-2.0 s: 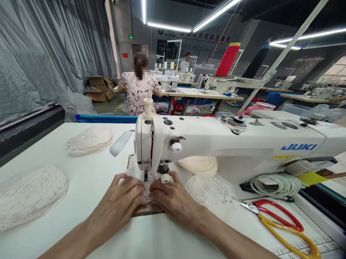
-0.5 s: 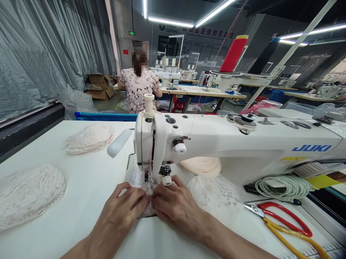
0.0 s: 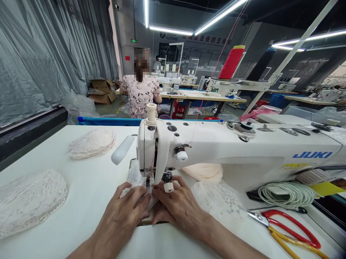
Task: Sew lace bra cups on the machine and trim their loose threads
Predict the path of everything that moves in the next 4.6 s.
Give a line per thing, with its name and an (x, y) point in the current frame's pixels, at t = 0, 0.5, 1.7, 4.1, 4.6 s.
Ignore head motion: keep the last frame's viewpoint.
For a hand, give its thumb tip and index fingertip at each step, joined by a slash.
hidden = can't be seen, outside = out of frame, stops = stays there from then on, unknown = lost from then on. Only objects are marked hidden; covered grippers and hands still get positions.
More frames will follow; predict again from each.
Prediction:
left hand: (148, 202)/(155, 195) (151, 207)/(152, 195) (151, 211)/(150, 204) unknown

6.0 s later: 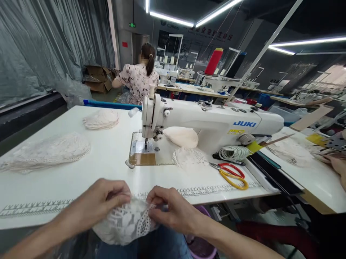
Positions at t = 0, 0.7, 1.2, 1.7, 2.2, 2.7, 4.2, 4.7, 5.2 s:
white lace bra cup: (126, 222) (125, 172) (118, 161) (118, 161) (122, 151) (125, 146) (125, 143) (142, 156) (161, 172)
left hand: (134, 192)/(125, 203) (140, 146)/(135, 149) (141, 153)/(145, 157) (142, 151)/(146, 152) (140, 148)/(149, 148) (140, 145)/(149, 146) (137, 150)/(147, 144) unknown
right hand: (152, 211)/(147, 205) (151, 159)/(145, 160) (153, 158)/(147, 158) (155, 159)/(151, 160) (154, 157)/(148, 157) (152, 157)/(147, 153) (151, 156)/(150, 156) unknown

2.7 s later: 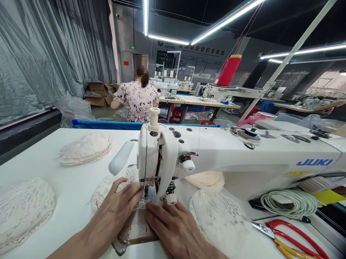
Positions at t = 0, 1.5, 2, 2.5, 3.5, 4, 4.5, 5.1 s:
white lace bra cup: (115, 187) (115, 182) (140, 206) (170, 236) (214, 224) (217, 221) stops
white lace bra cup: (219, 216) (219, 216) (219, 216) (214, 216) outside outside outside (151, 258)
left hand: (135, 196)/(149, 195) (129, 202)/(146, 190) unknown
right hand: (155, 224)/(145, 213) (152, 226)/(150, 221) unknown

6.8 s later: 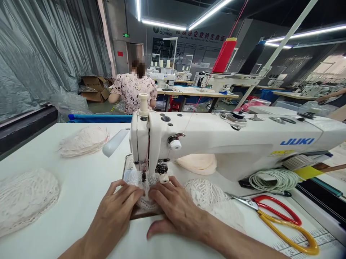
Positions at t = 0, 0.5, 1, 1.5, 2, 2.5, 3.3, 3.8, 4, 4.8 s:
white lace bra cup: (145, 194) (149, 192) (146, 190) (146, 189) (143, 187) (135, 173) (139, 175) (132, 171) (133, 169) outside
left hand: (132, 196)/(147, 192) (140, 193)/(150, 193) unknown
right hand: (145, 219)/(151, 200) (157, 198)/(156, 204) (158, 203)/(160, 213) (155, 218)/(164, 221) (150, 240)/(158, 213) (147, 218)/(147, 181) (149, 237)/(151, 197) (150, 214)/(150, 184) (148, 206)/(150, 185) (143, 241)/(143, 243)

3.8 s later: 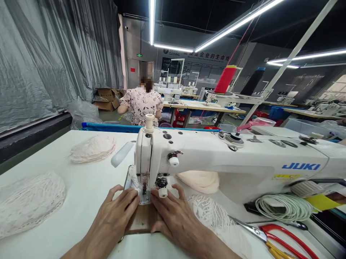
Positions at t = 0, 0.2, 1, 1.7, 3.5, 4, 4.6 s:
white lace bra cup: (134, 181) (135, 179) outside outside (113, 227) (112, 213) (118, 181)
left hand: (132, 204)/(144, 199) (133, 197)/(144, 191) outside (125, 220)/(134, 207) (128, 183)/(130, 188) (141, 202)/(141, 192) (133, 185)/(138, 193)
right hand: (147, 230)/(150, 197) (146, 221)/(150, 198) (138, 258)/outside (148, 245)/(145, 250) (148, 220)/(143, 222) (142, 225)/(143, 218) (138, 232)/(143, 203)

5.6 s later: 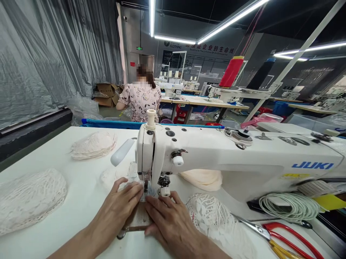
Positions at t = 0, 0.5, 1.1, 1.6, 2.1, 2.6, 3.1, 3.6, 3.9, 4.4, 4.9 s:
white lace bra cup: (119, 178) (112, 183) (103, 234) hidden hidden hidden hidden hidden hidden hidden hidden
left hand: (140, 200)/(147, 192) (124, 199)/(134, 189) outside unknown
right hand: (142, 232)/(145, 206) (143, 233)/(145, 213) outside unknown

